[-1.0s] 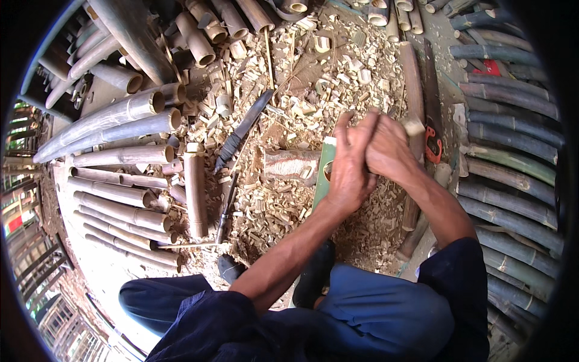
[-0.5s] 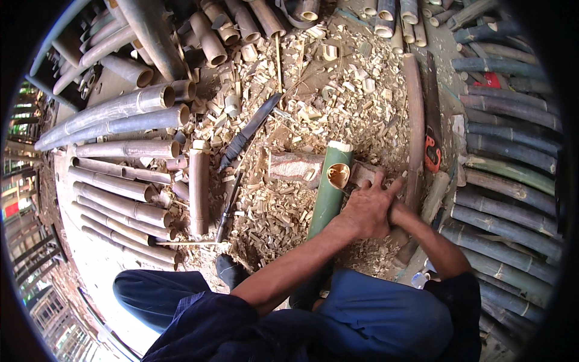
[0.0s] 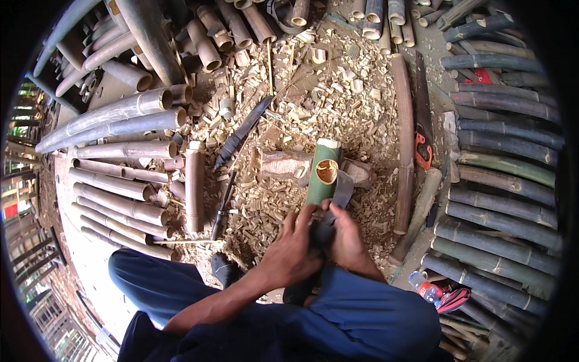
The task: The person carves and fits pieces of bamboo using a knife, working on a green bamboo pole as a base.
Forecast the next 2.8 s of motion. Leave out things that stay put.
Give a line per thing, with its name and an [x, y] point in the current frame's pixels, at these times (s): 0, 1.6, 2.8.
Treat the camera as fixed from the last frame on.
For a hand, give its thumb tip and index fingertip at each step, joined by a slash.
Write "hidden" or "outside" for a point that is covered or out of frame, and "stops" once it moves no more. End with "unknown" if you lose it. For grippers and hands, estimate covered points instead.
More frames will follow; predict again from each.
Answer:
broad carving knife with black handle: [335, 206] [298, 172] [341, 167]
left hand: [319, 256]/[310, 206] [274, 165]/[274, 166] [331, 184]/[321, 140]
right hand: [334, 204]/[323, 207] [320, 168]/[305, 168] [356, 165]/[363, 165]

